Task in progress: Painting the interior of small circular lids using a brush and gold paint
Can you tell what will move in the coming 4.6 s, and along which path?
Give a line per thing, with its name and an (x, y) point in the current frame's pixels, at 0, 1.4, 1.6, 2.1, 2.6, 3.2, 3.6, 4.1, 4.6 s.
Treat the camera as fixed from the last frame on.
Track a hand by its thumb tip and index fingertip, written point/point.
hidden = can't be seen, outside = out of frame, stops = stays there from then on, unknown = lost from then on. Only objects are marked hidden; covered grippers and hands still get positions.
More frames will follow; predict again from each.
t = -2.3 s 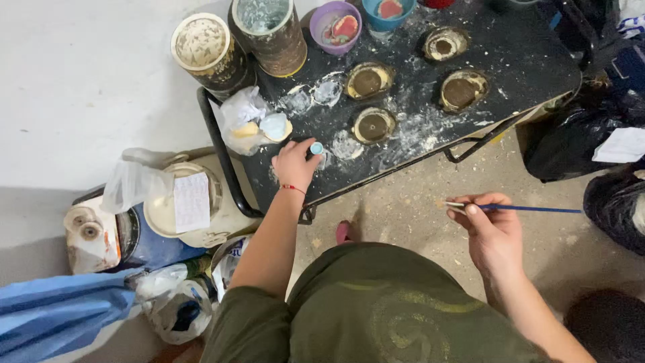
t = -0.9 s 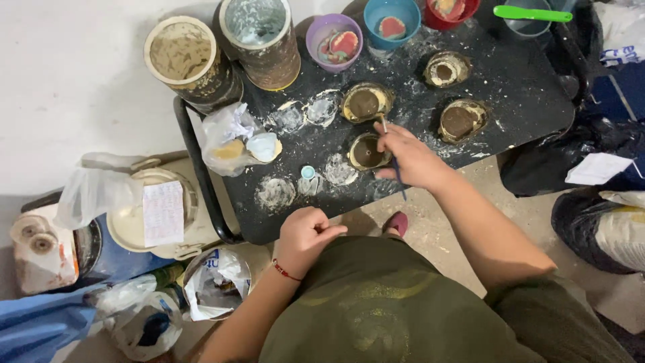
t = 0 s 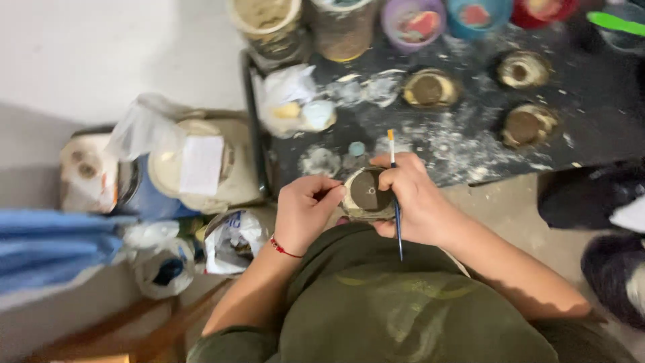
blue-handled paintbrush: (396, 197) (227, 240) (217, 250) (210, 245) (263, 222) (226, 239) (214, 259) (208, 267) (208, 255)
round brass lid with plaster residue: (369, 192) (220, 244) (215, 250) (200, 252) (254, 220) (214, 242) (211, 257) (202, 269) (71, 292)
left hand: (340, 188)/(340, 184) (186, 262)/(195, 274) (186, 268)/(198, 267) (165, 304)/(133, 281) (229, 230)/(228, 223) (137, 290)/(117, 272) (191, 263)/(185, 280) (192, 269)/(193, 243) (36, 325)/(54, 299)
right hand: (378, 223)/(384, 188) (239, 258)/(207, 248) (232, 267)/(200, 259) (214, 273)/(190, 251) (259, 249)/(246, 225) (225, 264)/(207, 243) (221, 278)/(192, 268) (218, 282)/(183, 282) (198, 269)/(192, 263)

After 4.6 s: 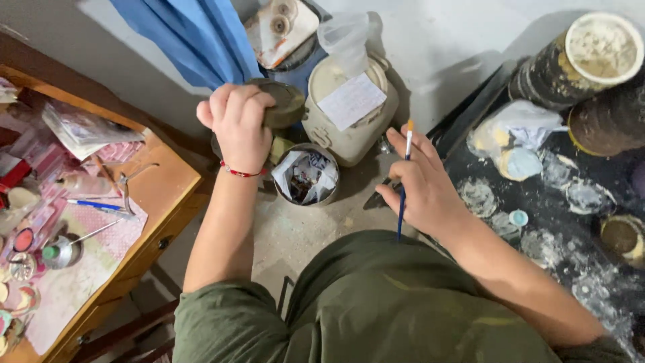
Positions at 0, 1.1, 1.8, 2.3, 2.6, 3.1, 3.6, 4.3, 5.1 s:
blue-handled paintbrush: (404, 182) (560, 253) (597, 292) (556, 251) (550, 242) (588, 256) (575, 276) (569, 289) (556, 249)
round brass lid with plaster residue: (276, 104) (523, 223) (547, 243) (484, 199) (488, 202) (495, 208) (502, 227) (516, 228) (475, 200)
left hand: (249, 104)/(274, 99) (527, 225)/(549, 190) (521, 260)/(564, 215) (462, 163)/(508, 202) (470, 165)/(510, 208) (486, 175)/(514, 211) (505, 201)/(526, 214) (522, 199)/(545, 208) (470, 178)/(483, 179)
right hand: (376, 181)/(393, 176) (494, 251)/(558, 238) (552, 283)/(584, 247) (547, 235)/(543, 226) (545, 226)/(534, 222) (572, 238)/(568, 227) (549, 246)/(535, 245) (545, 263)/(529, 260) (542, 234)/(543, 230)

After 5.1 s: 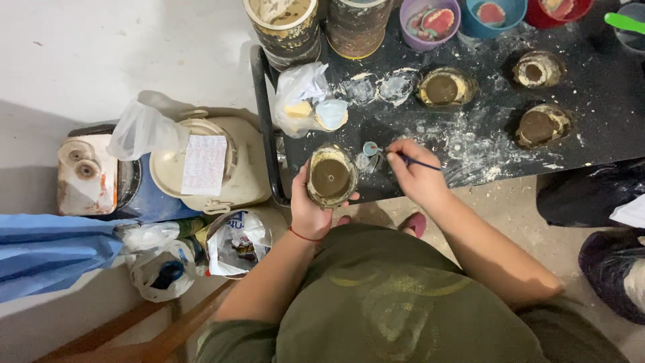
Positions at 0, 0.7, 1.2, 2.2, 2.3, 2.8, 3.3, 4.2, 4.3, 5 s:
blue-handled paintbrush: (406, 158) (391, 190) (400, 206) (415, 199) (404, 219) (407, 213) (403, 156) (384, 186) (382, 187) (399, 202)
round brass lid with plaster residue: (331, 176) (347, 183) (353, 182) (356, 185) (357, 186) (358, 189) (332, 175) (348, 182) stops
left hand: (309, 168)/(322, 156) (323, 150)/(356, 170) (332, 166)/(353, 146) (336, 168)/(365, 167) (336, 167)/(366, 171) (347, 194)/(343, 169) (304, 168)/(337, 172) (328, 166)/(353, 145) (331, 170)/(357, 145) (326, 161)/(354, 158)
right hand: (388, 158)/(388, 153) (372, 186)/(358, 181) (385, 193)/(382, 200) (388, 192)/(381, 192) (369, 219)/(368, 216) (374, 217)/(371, 220) (389, 154)/(388, 150) (372, 182)/(370, 197) (352, 193)/(354, 204) (374, 191)/(367, 188)

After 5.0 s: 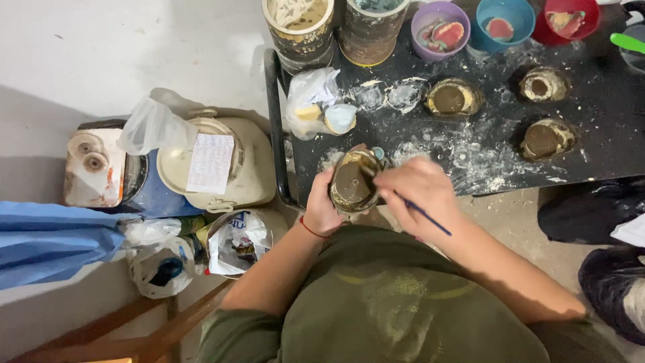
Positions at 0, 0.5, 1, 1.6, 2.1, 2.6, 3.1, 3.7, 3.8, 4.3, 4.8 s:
blue-handled paintbrush: (406, 202) (405, 162) (425, 179) (409, 185) (411, 184) (443, 189) (387, 179) (409, 157) (405, 158) (436, 154) (411, 185)
round brass lid with plaster residue: (355, 182) (343, 163) (348, 165) (354, 168) (355, 173) (350, 172) (360, 198) (339, 168) (342, 170) (347, 173) (357, 175)
left hand: (333, 161)/(362, 160) (333, 178)/(320, 136) (356, 197)/(329, 140) (367, 204)/(336, 143) (371, 194)/(342, 145) (374, 189)/(337, 150) (363, 166)/(364, 151) (341, 194)/(333, 164) (343, 197)/(336, 167) (338, 195)/(340, 159) (357, 198)/(350, 158)
right hand: (382, 190)/(375, 188) (391, 159)/(392, 154) (401, 174)/(390, 168) (388, 171)/(384, 177) (388, 178)/(390, 187) (411, 182)/(404, 182) (369, 222)/(369, 188) (393, 155)/(389, 150) (388, 156)/(386, 153) (410, 147)/(399, 147) (384, 182)/(387, 187)

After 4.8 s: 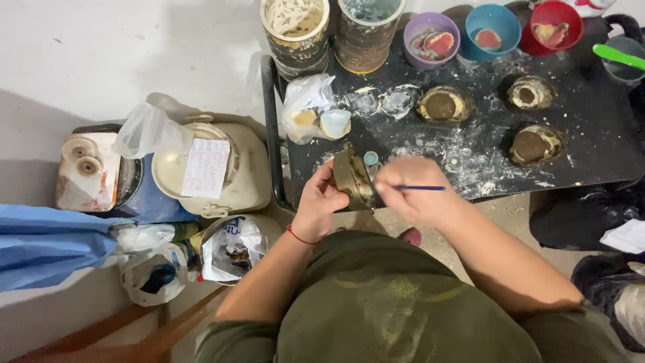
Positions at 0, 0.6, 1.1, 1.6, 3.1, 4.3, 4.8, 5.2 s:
blue-handled paintbrush: (405, 188) (419, 198) (411, 189) (406, 191) (381, 183) (425, 158) (409, 186) (413, 207)
round brass lid with plaster residue: (353, 177) (350, 175) (352, 175) (352, 177) (358, 199) (345, 180) (355, 184) (353, 184)
left hand: (353, 200)/(346, 161) (354, 202)/(340, 151) (363, 207)/(342, 145) (364, 210)/(342, 148) (366, 191)/(350, 151) (321, 185)/(334, 172) (344, 174)/(355, 161) (348, 184)/(350, 156)
right hand: (379, 185)/(382, 190) (387, 188)/(381, 189) (384, 177)/(378, 177) (384, 183)/(384, 191) (362, 223)/(367, 186) (406, 154)/(395, 153) (385, 175)/(374, 173) (384, 203)/(384, 210)

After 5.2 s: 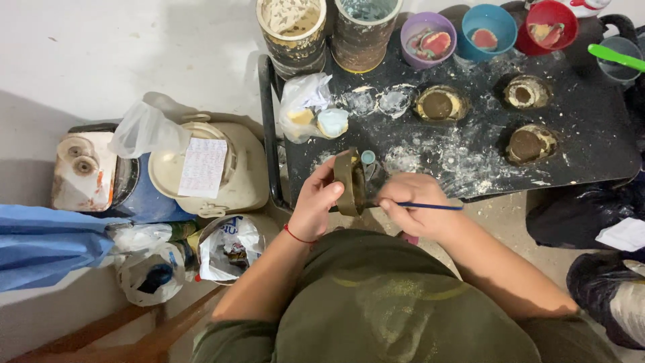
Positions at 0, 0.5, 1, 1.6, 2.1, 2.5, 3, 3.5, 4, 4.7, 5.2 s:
blue-handled paintbrush: (409, 205) (426, 207) (442, 187) (472, 173) (467, 146) (534, 143) (478, 158) (405, 176) (409, 203) (397, 167) (394, 166)
round brass lid with plaster residue: (350, 182) (350, 181) (380, 186) (445, 175) (446, 149) stops
round brass lid with plaster residue: (530, 145) (530, 145) (530, 145) (530, 145) (530, 145) (524, 147) (448, 162) (375, 177) (279, 177) (324, 186) (328, 186)
left hand: (345, 182)/(347, 154) (350, 197)/(342, 150) (378, 215)/(371, 156) (430, 207)/(411, 146) (430, 207)/(425, 180) (437, 205)/(434, 183) (443, 197)/(442, 159) (361, 205)/(356, 151) (239, 189)/(274, 143) (290, 172)/(339, 162) (298, 168)/(343, 174)
right hand: (381, 201)/(381, 207) (397, 197)/(389, 205) (390, 213)/(414, 162) (451, 204)/(463, 163) (458, 173)/(461, 142) (530, 171)/(526, 137) (456, 199)/(469, 149) (374, 212)/(395, 168) (385, 199)/(391, 190) (382, 161)/(378, 159) (378, 158)/(374, 158)

